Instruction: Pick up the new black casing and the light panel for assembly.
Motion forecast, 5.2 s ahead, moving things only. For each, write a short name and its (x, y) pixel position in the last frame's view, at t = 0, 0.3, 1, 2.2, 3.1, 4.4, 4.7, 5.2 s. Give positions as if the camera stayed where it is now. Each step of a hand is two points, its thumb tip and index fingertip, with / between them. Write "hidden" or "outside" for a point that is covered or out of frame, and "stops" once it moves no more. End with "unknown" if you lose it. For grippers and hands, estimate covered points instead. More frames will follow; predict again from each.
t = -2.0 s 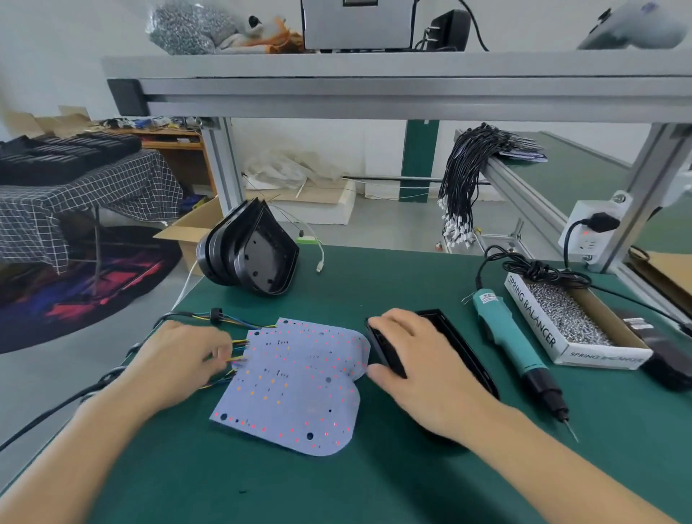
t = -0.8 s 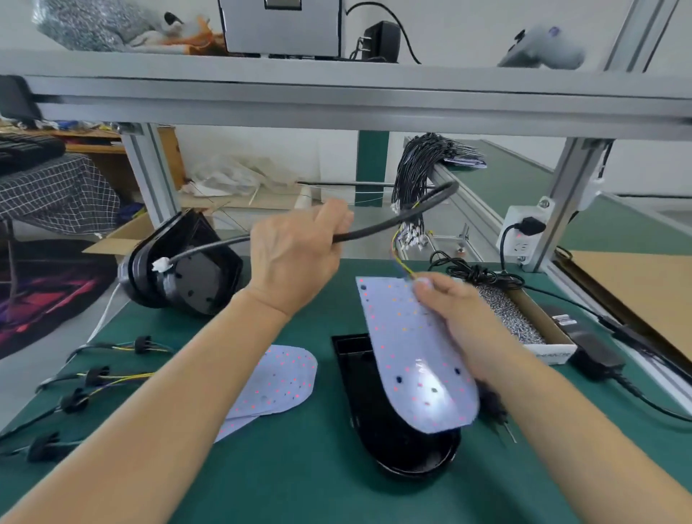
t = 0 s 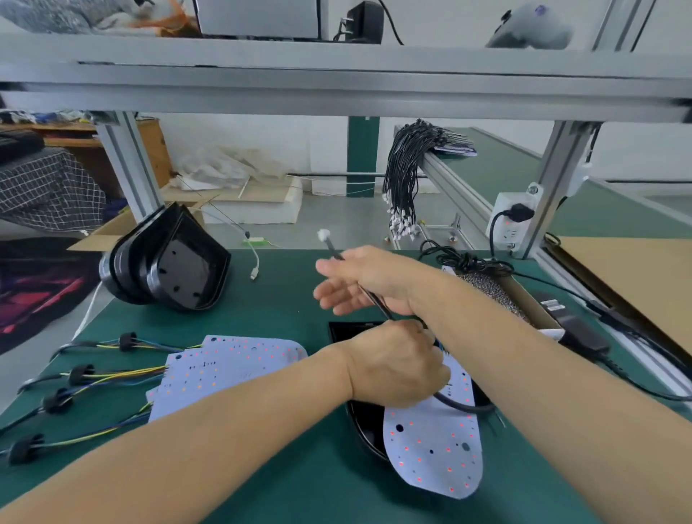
black plastic casing: (370, 411) (370, 411) (313, 295) (341, 292) (306, 280) (360, 296) (356, 299) (374, 307)
white LED light panel with cable: (432, 427) (424, 423) (406, 444) (406, 449) (401, 443) (388, 447) (391, 438) (384, 422)
left hand: (413, 371)/(404, 377) (356, 314)/(346, 292) (278, 258)/(285, 254) (321, 259)/(312, 233) (268, 250)/(266, 251) (315, 255)/(309, 251) (312, 261)/(311, 255) (350, 277)/(352, 249)
right hand: (316, 263)/(321, 271) (393, 218)/(376, 225) (384, 250)/(372, 245) (378, 252)/(368, 269) (370, 361)/(378, 343) (396, 308)/(399, 297) (404, 284)/(409, 255) (365, 278)/(368, 264)

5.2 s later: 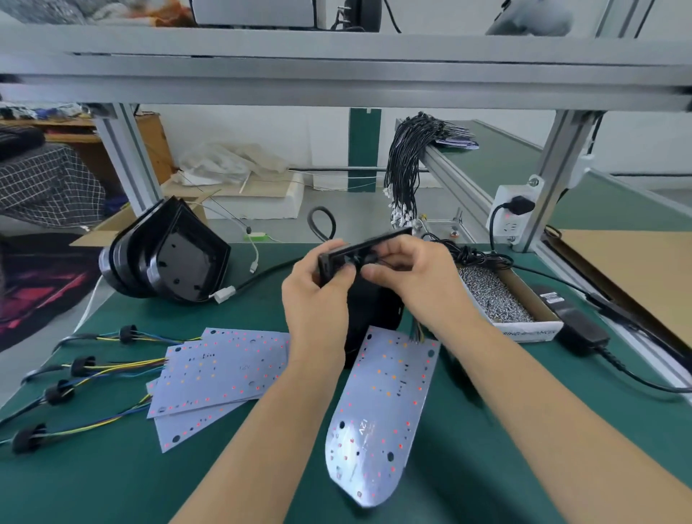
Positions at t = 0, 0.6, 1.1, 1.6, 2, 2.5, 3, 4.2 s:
black plastic casing: (368, 297) (383, 280) (393, 277) (367, 275) (337, 292) (368, 289) (334, 325) (371, 332)
white LED light panel with cable: (381, 413) (385, 410) (390, 414) (364, 402) (318, 383) (330, 387) (390, 334) (371, 332)
left hand: (347, 270)/(348, 241) (363, 301)/(375, 245) (379, 280)/(388, 234) (341, 268)/(345, 240) (312, 264)/(305, 248) (355, 285)/(340, 274) (348, 274)/(362, 291) (351, 272)/(369, 289)
right hand: (362, 271)/(365, 256) (368, 263)/(375, 268) (389, 270)/(373, 254) (371, 300)/(344, 260) (292, 432)/(340, 333) (305, 412)/(329, 323) (412, 305)/(401, 286) (396, 290)/(422, 301)

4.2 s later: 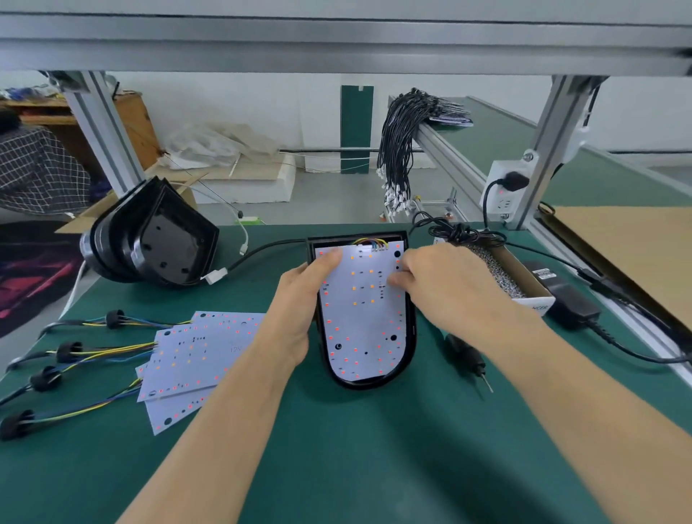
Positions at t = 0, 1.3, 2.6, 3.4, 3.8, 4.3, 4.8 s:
black plastic casing: (362, 311) (367, 322) (370, 328) (362, 328) (369, 329) (362, 328) (370, 339)
white LED light panel with cable: (362, 311) (368, 326) (367, 328) (361, 328) (369, 333) (366, 333) (374, 347)
left hand: (341, 250)/(360, 267) (349, 266)/(347, 265) (337, 268)/(334, 282) (362, 287)/(360, 268) (364, 309)/(369, 281) (350, 302)/(362, 280) (367, 310)/(379, 291)
right hand: (388, 268)/(414, 279) (367, 251)/(384, 272) (382, 275)/(377, 280) (371, 299)/(371, 278) (374, 258)/(346, 306) (384, 231)/(362, 254) (376, 245)/(378, 268)

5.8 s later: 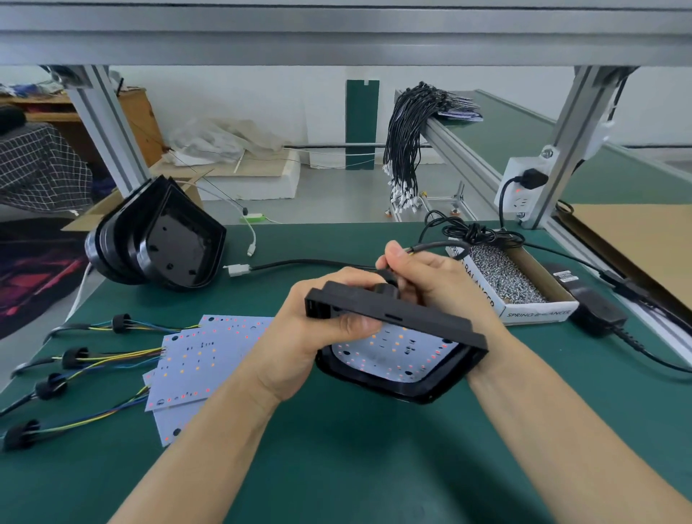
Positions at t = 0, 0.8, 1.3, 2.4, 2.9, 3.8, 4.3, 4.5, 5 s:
black plastic casing: (395, 344) (410, 358) (413, 363) (412, 363) (411, 364) (350, 360) (323, 358) (331, 360) (350, 371)
white LED light panel with cable: (394, 350) (408, 360) (410, 366) (406, 368) (406, 369) hidden hidden hidden (348, 360)
left hand: (382, 321)/(397, 298) (396, 313)/(409, 270) (405, 320)/(419, 271) (404, 334)/(381, 306) (398, 330)/(382, 310) unknown
right hand: (389, 246)/(377, 271) (400, 232)/(389, 262) (395, 229)/(385, 259) (414, 282)/(408, 308) (414, 292)/(408, 308) (333, 255)/(333, 266) (328, 272)/(331, 280) (330, 278)/(320, 281) (346, 281)/(330, 283)

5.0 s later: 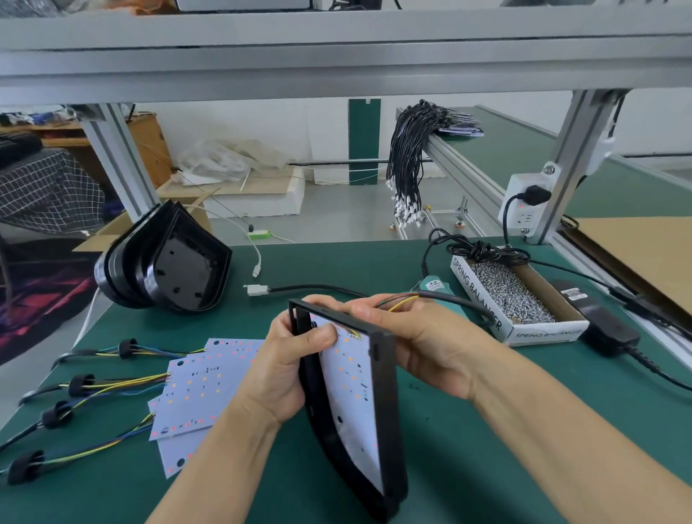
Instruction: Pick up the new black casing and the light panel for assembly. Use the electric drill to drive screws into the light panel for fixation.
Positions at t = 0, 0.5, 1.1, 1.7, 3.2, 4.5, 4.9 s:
black plastic casing: (355, 405) (380, 380) (376, 375) (359, 379) (370, 373) stops
white LED light panel with cable: (353, 394) (383, 379) (376, 372) (360, 381) (377, 381) stops
teal electric screwdriver: (441, 295) (441, 295) (441, 295) (463, 332) outside (690, 200) (555, 201)
left hand: (348, 335)/(347, 315) (378, 339)/(376, 302) (369, 312)/(362, 295) (335, 326)/(320, 324) (472, 281)/(477, 279) (438, 284)/(444, 274) (382, 310)/(387, 302)
right hand: (350, 308)/(334, 311) (385, 299)/(365, 308) (384, 307)/(374, 304) (458, 359)/(477, 336) (647, 239)/(672, 228) (589, 208)/(616, 219) (521, 170)/(523, 200)

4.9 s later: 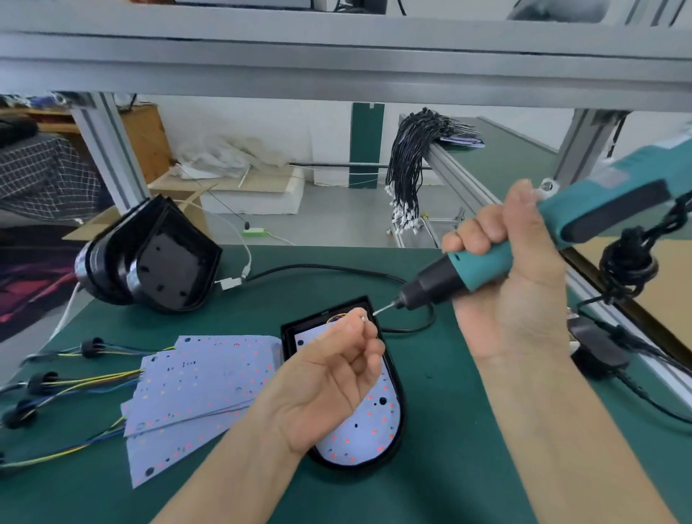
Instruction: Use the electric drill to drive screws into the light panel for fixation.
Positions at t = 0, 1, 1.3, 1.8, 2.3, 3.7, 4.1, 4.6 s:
teal electric screwdriver: (551, 225) (538, 225) (536, 239) (526, 250) (522, 251) (501, 252) (486, 253) (478, 250)
small silver screw: (365, 318) (368, 322) (369, 314) (364, 309) (366, 307) (381, 333) stops
left hand: (368, 323)/(373, 315) (371, 333)/(375, 320) (366, 325)/(373, 313) (364, 317)/(367, 306) (361, 314)/(366, 303) (337, 325)/(322, 320) stops
right hand: (518, 189)/(518, 219) (471, 201)/(501, 236) (472, 210)/(495, 245) (468, 219)/(487, 252) (460, 223)/(478, 254) (441, 247)/(463, 267) (428, 251)/(448, 266) (420, 252)/(439, 267)

